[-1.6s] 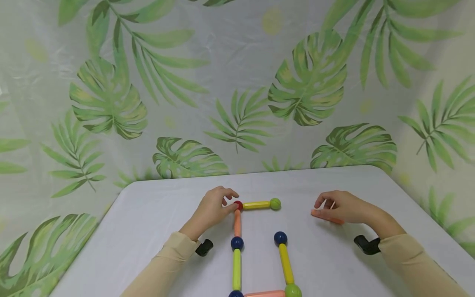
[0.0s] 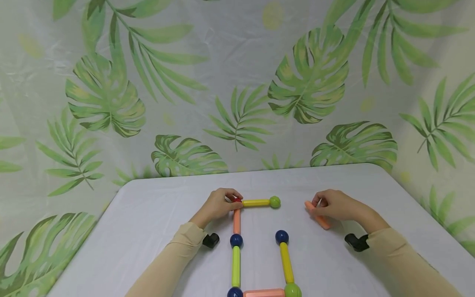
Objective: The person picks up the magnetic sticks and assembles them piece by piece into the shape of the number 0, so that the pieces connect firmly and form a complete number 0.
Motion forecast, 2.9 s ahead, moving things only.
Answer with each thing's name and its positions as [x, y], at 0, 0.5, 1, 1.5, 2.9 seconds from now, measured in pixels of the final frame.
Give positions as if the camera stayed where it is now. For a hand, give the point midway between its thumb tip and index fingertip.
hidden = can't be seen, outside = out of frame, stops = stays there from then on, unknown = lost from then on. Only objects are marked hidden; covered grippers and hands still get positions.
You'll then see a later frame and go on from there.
salmon-pink magnetic stick: [318, 215] [303, 212] [291, 208] [283, 214] [278, 218]
right hand: [314, 212] [303, 208] [292, 205] [284, 211] [280, 216]

